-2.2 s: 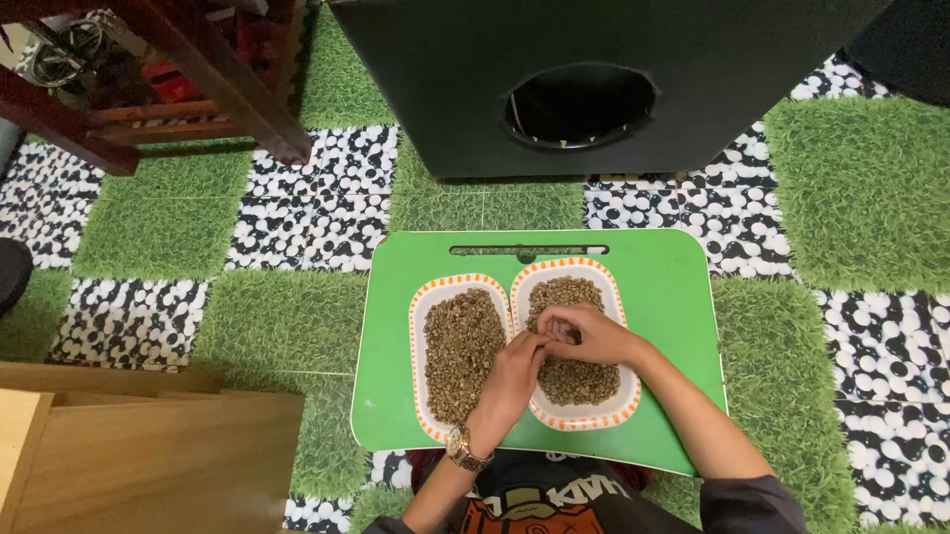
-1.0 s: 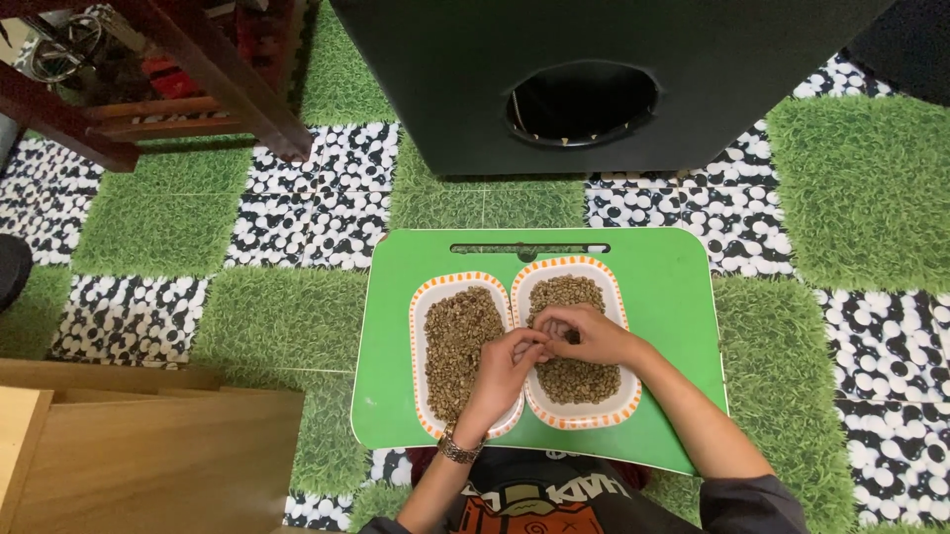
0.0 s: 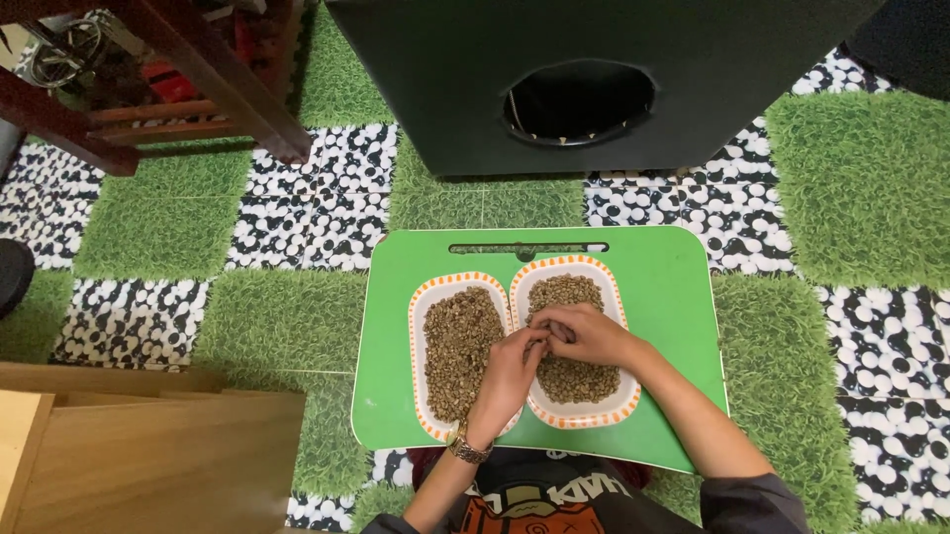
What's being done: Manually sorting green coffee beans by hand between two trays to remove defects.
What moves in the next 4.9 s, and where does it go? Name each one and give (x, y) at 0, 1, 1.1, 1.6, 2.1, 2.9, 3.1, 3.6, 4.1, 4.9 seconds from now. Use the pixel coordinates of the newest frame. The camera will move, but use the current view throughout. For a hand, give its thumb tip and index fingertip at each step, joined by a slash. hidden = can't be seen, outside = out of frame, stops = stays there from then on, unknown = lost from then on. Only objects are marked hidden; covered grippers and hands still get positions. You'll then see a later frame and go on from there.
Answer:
left hand: (537, 346)/(546, 336) (540, 343)/(549, 337) (540, 343)/(550, 337) (538, 340)/(550, 334) (538, 339)/(549, 334) (542, 342)/(552, 331) (542, 342)/(552, 330) (547, 345)/(552, 324) (547, 342)/(551, 320) (560, 343)/(554, 334)
right hand: (555, 339)/(533, 327) (550, 343)/(531, 329) (550, 344)/(531, 328) (549, 345)/(529, 326) (549, 345)/(531, 328) (554, 338)/(531, 328) (558, 333)/(532, 326) (545, 338)/(535, 330) (554, 332)/(535, 323) (557, 310)/(549, 308)

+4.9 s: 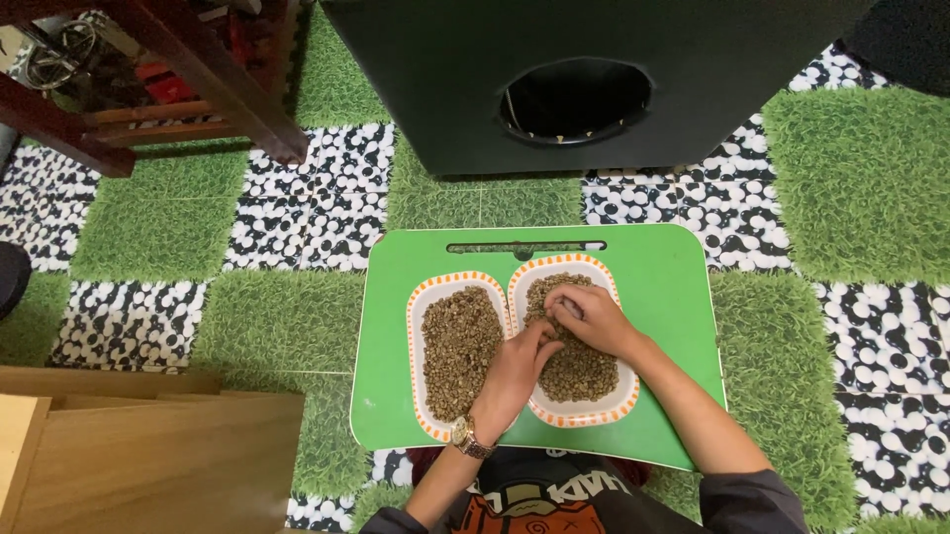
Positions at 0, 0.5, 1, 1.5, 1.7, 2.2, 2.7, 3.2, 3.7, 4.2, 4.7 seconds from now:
green coffee bean: hidden hidden hidden hidden hidden hidden (473, 341) (540, 336) (545, 331) (550, 329) hidden
left hand: (559, 343)/(552, 333) (551, 345)/(563, 336) (465, 354)/(454, 334) (443, 359)/(448, 336) (450, 355)/(453, 334) (452, 345)/(457, 344) (471, 343)/(476, 342) (535, 335)/(542, 333) (537, 338)/(546, 333) (537, 336)/(555, 328) (499, 340)/(496, 332)
right hand: (555, 309)/(547, 307) (555, 309)/(547, 308) (552, 313)/(545, 308) (550, 314)/(544, 310) (551, 314)/(544, 309) (555, 308)/(546, 308) (554, 308)/(542, 311) (541, 343)/(544, 330) (548, 330)/(546, 324) stops

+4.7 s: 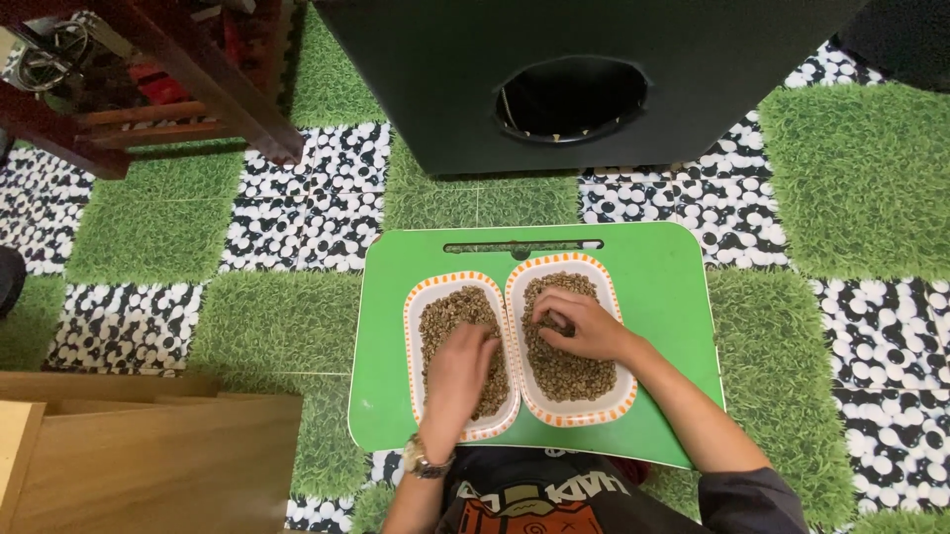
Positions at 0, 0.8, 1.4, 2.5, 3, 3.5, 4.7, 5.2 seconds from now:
green coffee bean: hidden hidden (452, 345) (534, 340) (539, 338) (544, 333) hidden hidden
left hand: (495, 339)/(492, 331) (450, 352)/(450, 347) (450, 348)/(455, 349) (534, 344)/(530, 342) (535, 341)/(534, 342) (543, 339)/(548, 341) (544, 350)/(522, 356) (439, 319)/(439, 318)
right hand: (542, 324)/(536, 322) (537, 330)/(539, 328) (540, 328)/(538, 327) (534, 339)/(539, 343) (537, 332)/(543, 336) (539, 322)/(548, 329) (542, 316)/(545, 323) (541, 319)/(544, 322)

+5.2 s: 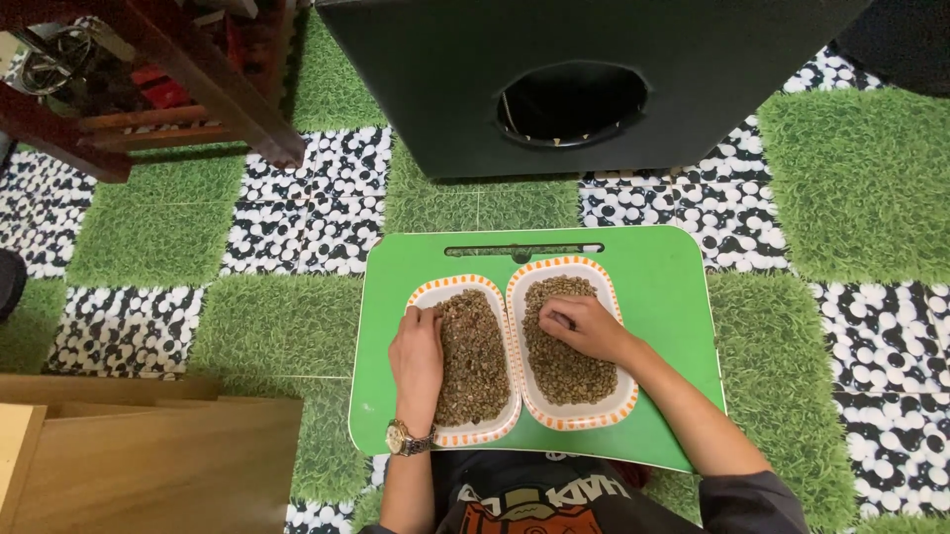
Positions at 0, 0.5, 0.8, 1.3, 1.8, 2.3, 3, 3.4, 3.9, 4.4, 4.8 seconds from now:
green coffee bean: hidden hidden hidden hidden (455, 330) (501, 330) (544, 331) stops
left hand: (438, 321)/(439, 319) (454, 341)/(446, 326) (457, 343)/(451, 328) (452, 334)/(454, 337) (454, 331)/(458, 336) (498, 333)/(505, 331) (539, 333)/(546, 330) (538, 334)/(544, 331) (543, 334)/(552, 334) stops

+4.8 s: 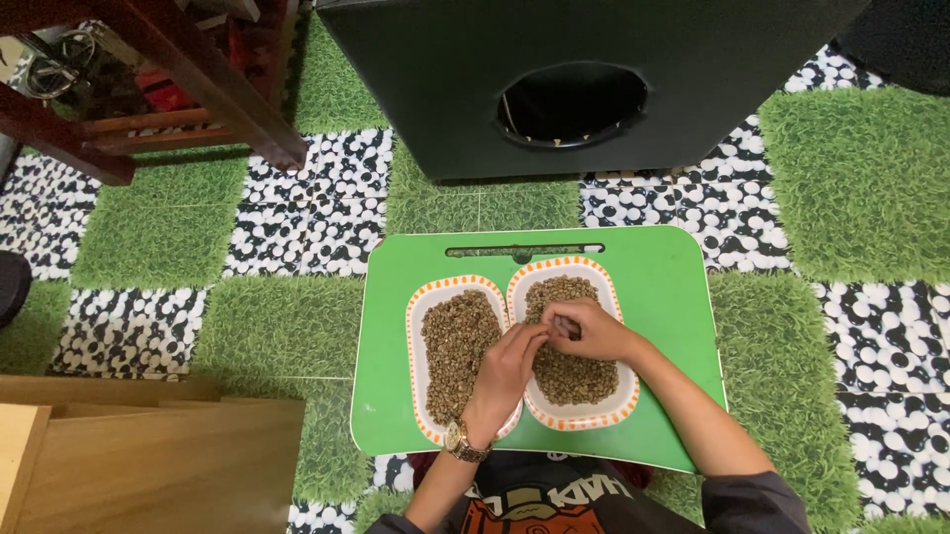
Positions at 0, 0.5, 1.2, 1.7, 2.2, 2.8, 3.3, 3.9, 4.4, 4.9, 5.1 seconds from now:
left hand: (544, 336)/(552, 330) (547, 335)/(553, 333) (546, 337)/(554, 335) (541, 336)/(549, 328) (538, 340)/(548, 328) (539, 348)/(541, 326) (543, 361)/(546, 336) (466, 372)/(451, 357) (461, 367)/(458, 358) stops
right hand: (543, 339)/(547, 335) (539, 346)/(547, 331) (545, 338)/(535, 328) (553, 336)/(531, 326) (540, 330)/(531, 331) (549, 317)/(540, 326) (540, 313)/(537, 320) stops

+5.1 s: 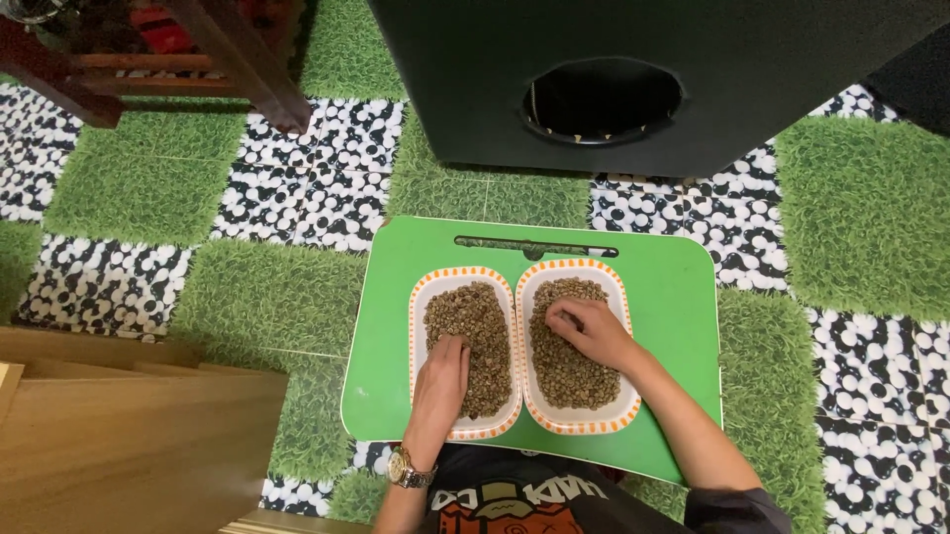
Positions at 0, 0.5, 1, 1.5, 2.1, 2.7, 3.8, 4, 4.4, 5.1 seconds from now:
green coffee bean: hidden (469, 348) (466, 348) (468, 343) (491, 345) (507, 344) (541, 335) (539, 336) (535, 336) (545, 339)
left hand: (466, 348)/(469, 346) (464, 350)/(473, 344) (462, 354)/(466, 345) (461, 346)/(470, 338) (488, 350)/(495, 333) (503, 346)/(514, 334) (540, 336)/(553, 322) (541, 338)/(552, 322) (543, 340)/(549, 321) (536, 337)/(541, 317)
right hand: (550, 313)/(545, 320) (554, 312)/(550, 318) (556, 320)/(552, 318) (555, 313)/(552, 318) (552, 311)/(550, 317) (551, 313)/(549, 318) (548, 336)/(543, 320) (549, 336)/(540, 326) (549, 335)/(535, 334) (549, 345)/(549, 334)

